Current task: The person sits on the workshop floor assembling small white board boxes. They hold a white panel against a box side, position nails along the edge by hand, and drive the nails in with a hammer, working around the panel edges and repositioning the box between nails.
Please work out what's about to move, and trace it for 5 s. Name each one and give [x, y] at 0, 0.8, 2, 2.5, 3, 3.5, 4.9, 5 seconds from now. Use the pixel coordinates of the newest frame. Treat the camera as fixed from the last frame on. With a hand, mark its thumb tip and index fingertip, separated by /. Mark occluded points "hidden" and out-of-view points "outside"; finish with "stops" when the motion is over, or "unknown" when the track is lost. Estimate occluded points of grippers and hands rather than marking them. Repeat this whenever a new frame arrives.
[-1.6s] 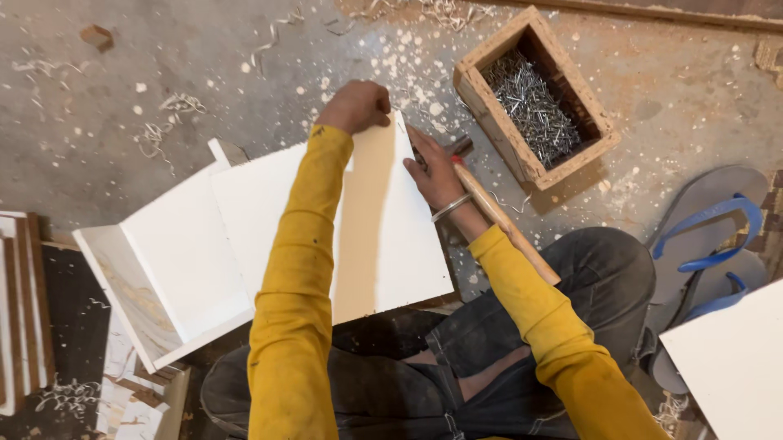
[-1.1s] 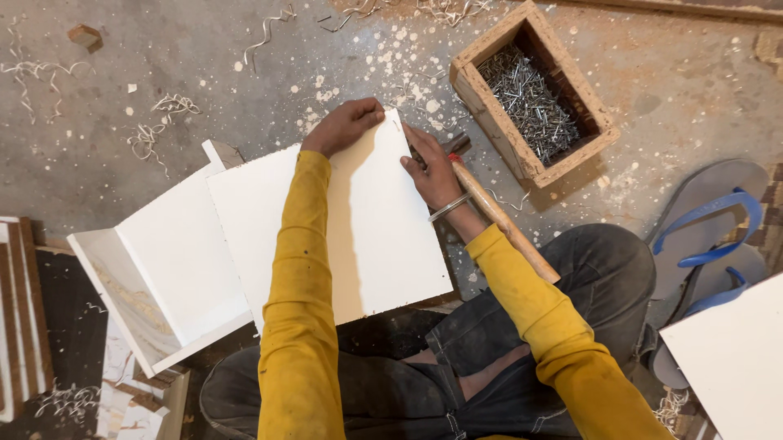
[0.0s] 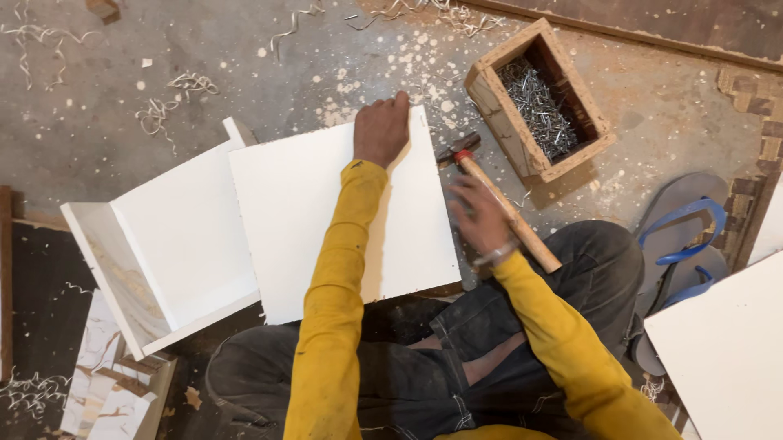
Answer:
wooden-handled hammer: [502, 203] [463, 146] [477, 144] [477, 132] [471, 133] [475, 147] [462, 159] [455, 161]
left hand: [401, 110]/[399, 111] [401, 108]/[402, 107] [401, 109]/[401, 109] [398, 111]/[398, 107] [398, 109]/[398, 105] [398, 107]/[400, 98] [528, 92]/[524, 91] [539, 88]/[529, 90]
right hand: [451, 203]/[452, 178] [477, 185]/[489, 179] [486, 182]/[496, 178] [483, 176]/[492, 173] [479, 175]/[488, 173] [489, 192]/[502, 180] [459, 260]/[470, 236] [463, 258]/[470, 235]

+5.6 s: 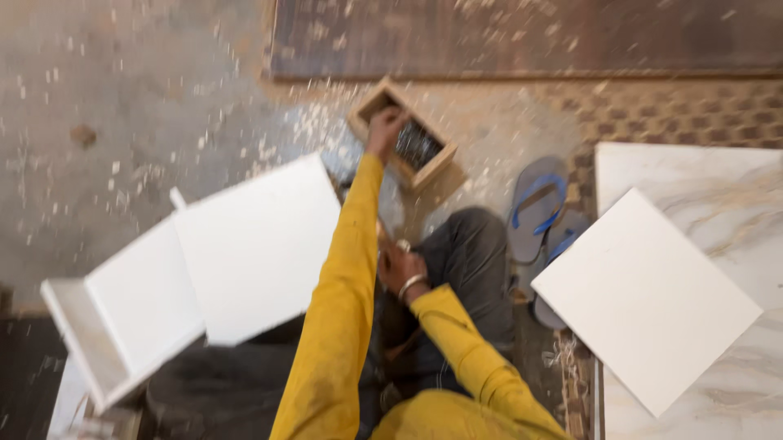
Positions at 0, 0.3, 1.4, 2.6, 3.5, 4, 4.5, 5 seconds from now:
wooden-handled hammer: [382, 235] [376, 220] [381, 210] [374, 215] [387, 204] stops
small steel nail: hidden hidden [232, 272] [331, 218] [331, 202] [335, 196] stops
left hand: [414, 105]/[411, 105] [395, 109]/[398, 117] [242, 259]/[241, 260] [336, 218]/[333, 215] [331, 203]/[331, 202] [333, 195]/[333, 195] stops
right hand: [380, 255]/[380, 239] [380, 251]/[384, 231] [394, 247]/[399, 225] [384, 257]/[392, 229] [401, 230]/[388, 228] [403, 226]/[392, 227] [402, 226]/[395, 229] [398, 226]/[397, 234]

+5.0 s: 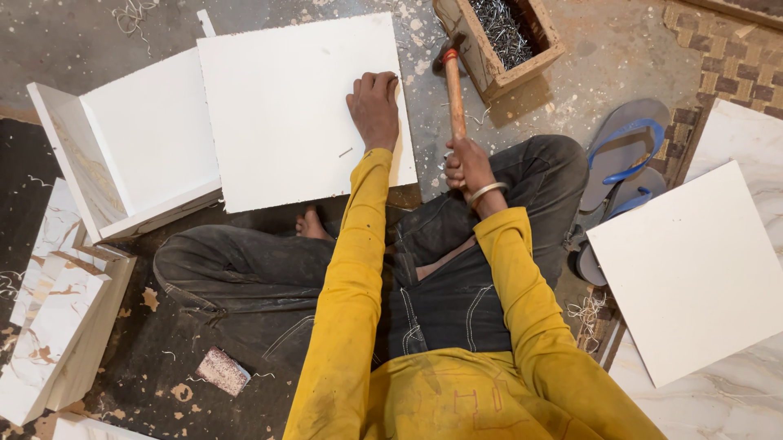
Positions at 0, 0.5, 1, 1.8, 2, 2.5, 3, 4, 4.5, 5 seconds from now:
wooden-handled hammer: [455, 103] [437, 116] [429, 117] [432, 115] [435, 111] [468, 75] [474, 76] [437, 116] [484, 94] [440, 123]
left hand: [395, 76]/[393, 76] [395, 78]/[393, 76] [394, 80]/[391, 78] [397, 82]/[394, 79] [398, 83]/[396, 83] [381, 85]/[376, 68] [369, 88]/[363, 76] [372, 85]/[368, 74] [372, 80]/[370, 71] [375, 72]/[376, 61]
right hand: [457, 135]/[449, 145] [453, 172]/[447, 179] [446, 175]/[447, 179] [452, 174]/[453, 182] [451, 174]/[453, 177] [475, 162]/[470, 159] [482, 164]/[475, 162] [452, 173]/[462, 180] [462, 166]/[467, 165] [442, 159]/[452, 166]

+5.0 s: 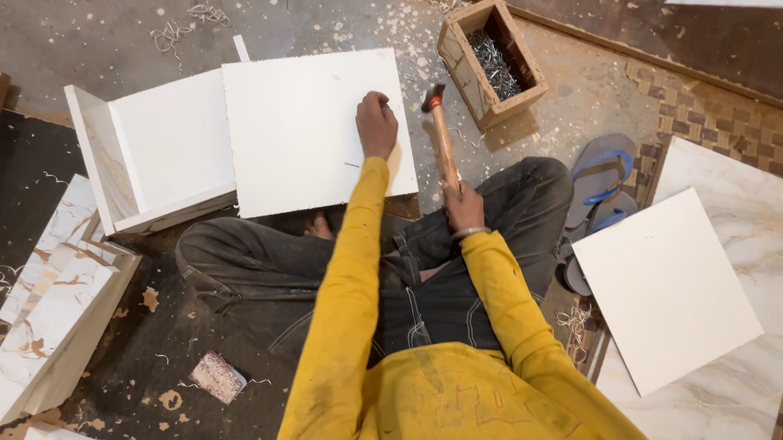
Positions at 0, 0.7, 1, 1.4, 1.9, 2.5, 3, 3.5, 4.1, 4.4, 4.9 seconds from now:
wooden-handled hammer: [443, 144] [452, 169] [448, 176] [458, 174] stops
box with white square panel: [318, 131] [318, 131] [318, 131] [318, 131] [352, 124] [394, 159] [397, 162] [402, 162] [385, 149] [370, 102] [360, 114]
open three-sided white box: [163, 144] [163, 144] [163, 144] [163, 144] [163, 144] [163, 144] [189, 133] [176, 82] [145, 42] stops
left hand: [385, 101]/[386, 91] [356, 160]/[353, 157] [352, 165]/[351, 156] [231, 118]/[213, 123] [275, 145]/[276, 145] [243, 226]/[243, 225] [207, 175]/[204, 175] [193, 101]/[196, 102] [265, 138]/[267, 140] [284, 162]/[285, 158] [291, 153]/[296, 149]
right hand: [441, 179]/[450, 187] [467, 199]/[480, 187] [474, 205]/[488, 191] [388, 204]/[384, 205] [409, 147]/[416, 120] [481, 221]/[469, 196] [472, 230]/[467, 207] [471, 234]/[465, 215] [484, 176]/[463, 169] [451, 90]/[433, 78] [420, 128]/[430, 105]

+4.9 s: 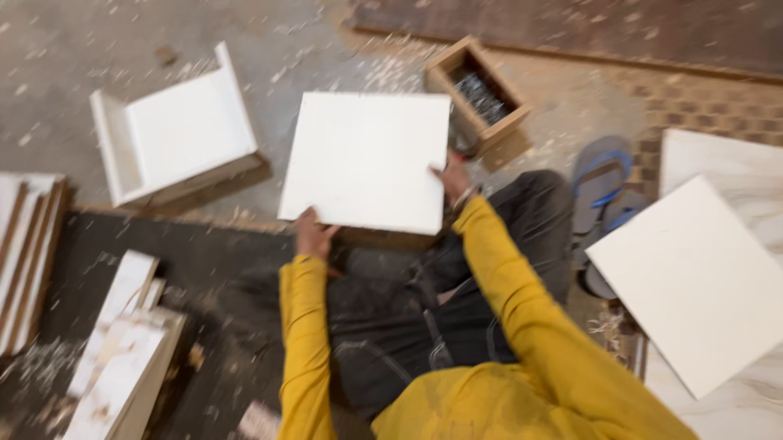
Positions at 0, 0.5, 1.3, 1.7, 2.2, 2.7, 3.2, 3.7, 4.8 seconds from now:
box with white square panel: [367, 160] [351, 157] [341, 134] [332, 122] [335, 126] [339, 135] [336, 139] stops
marble-patterned board strip: [113, 385] [113, 385] [113, 385] [113, 385] [113, 385] [96, 396] [346, 160] [381, 171] [447, 140]
left hand: [310, 204]/[314, 200] [298, 206]/[305, 199] [300, 194]/[288, 208] [308, 181]/[313, 182] [193, 293]/[179, 285] [117, 351]/[85, 329] [349, 175]/[377, 163] [369, 208]/[380, 185] [350, 195]/[349, 193]
right hand: [422, 164]/[429, 141] [416, 183]/[428, 150] [412, 153]/[418, 133] [399, 135]/[399, 109] [411, 143]/[398, 121] [426, 151]/[420, 138] [428, 158]/[411, 161] [407, 187]/[401, 162] [444, 209]/[466, 183]

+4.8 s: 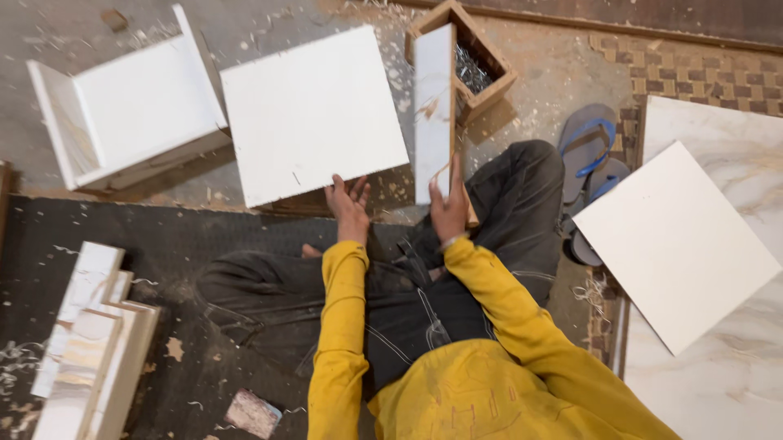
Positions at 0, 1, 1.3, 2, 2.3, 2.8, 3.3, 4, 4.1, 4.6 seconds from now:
box with white square panel: [314, 116] [317, 120] [316, 121] [315, 122] [313, 123] [312, 124] [315, 129] [314, 135] stops
marble-patterned board strip: [434, 112] [402, 102] [402, 109] [401, 123] [401, 130] [408, 170] hidden hidden hidden hidden
left hand: [333, 174]/[332, 172] [337, 175]/[339, 174] [336, 178]/[338, 179] [335, 178]/[336, 178] [338, 178]/[335, 177] [366, 159]/[366, 155] [368, 160]/[367, 156] [368, 159]/[371, 156] stops
right hand: [432, 185]/[454, 157] [403, 167]/[410, 160] [401, 173]/[407, 164] [401, 173]/[407, 164] [399, 171]/[406, 161] [403, 175]/[407, 150] [401, 174]/[406, 149] [406, 169]/[410, 150] stops

